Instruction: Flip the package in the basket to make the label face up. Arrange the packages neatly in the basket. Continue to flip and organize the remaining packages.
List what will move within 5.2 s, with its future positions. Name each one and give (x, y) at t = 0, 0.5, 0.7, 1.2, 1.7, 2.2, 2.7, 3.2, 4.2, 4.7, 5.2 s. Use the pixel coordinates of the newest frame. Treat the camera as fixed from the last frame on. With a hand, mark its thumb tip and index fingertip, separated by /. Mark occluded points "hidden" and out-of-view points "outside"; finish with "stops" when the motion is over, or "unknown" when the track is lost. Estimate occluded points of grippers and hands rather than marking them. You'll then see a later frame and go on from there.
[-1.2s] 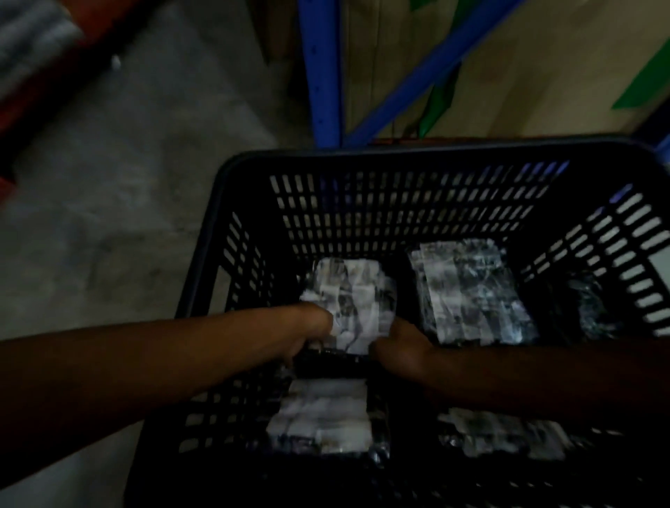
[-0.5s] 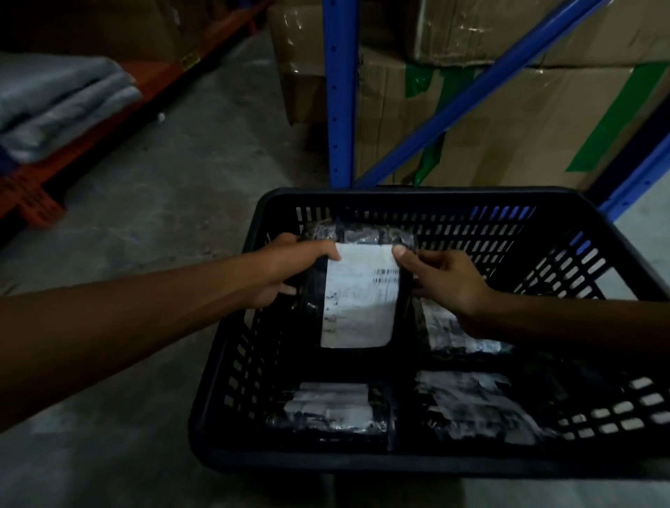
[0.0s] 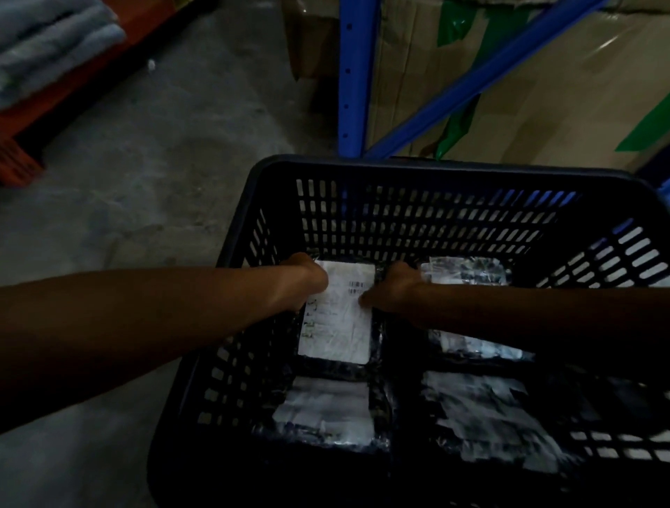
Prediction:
black plastic package with white label: (338, 314) (340, 310) (336, 347) stops
black plastic package with barcode and QR label: (327, 415) (327, 415) (343, 411) (344, 374) (378, 295) (345, 307) (334, 292) (334, 292) (348, 274) (361, 281) (345, 272)
right hand: (359, 302)/(371, 292) (372, 333)/(370, 302) (356, 443)/(331, 387) (372, 378)/(357, 364) (435, 213)/(417, 261) (361, 314)/(359, 303) (477, 319)/(472, 271) (499, 315)/(484, 283) (366, 249)/(367, 269) (468, 285)/(463, 280) (482, 321)/(487, 284)

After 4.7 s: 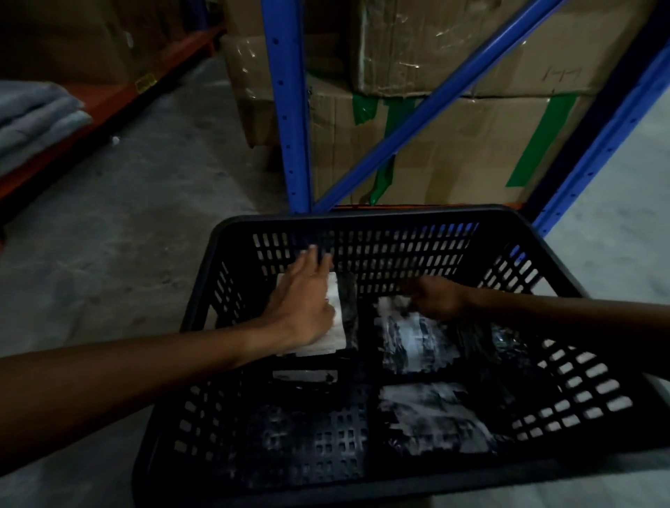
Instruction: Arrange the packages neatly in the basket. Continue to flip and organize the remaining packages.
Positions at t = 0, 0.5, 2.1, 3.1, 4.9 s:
black plastic package with barcode and QR label: (319, 314) (306, 310) stops
black plastic package with pale label: (417, 335) (427, 317) (438, 324) (492, 379) (492, 379)
black plastic package with barcode and QR label: (431, 419) (431, 419) (431, 419) (438, 417) (417, 330)
left hand: (333, 300)/(325, 246) (398, 341)/(387, 310) (392, 329)/(396, 328) (426, 431)/(420, 438) unknown
right hand: (404, 305)/(403, 302) (426, 336)/(427, 304) (425, 319)/(426, 317) (488, 431)/(491, 425) (451, 312)/(452, 298)

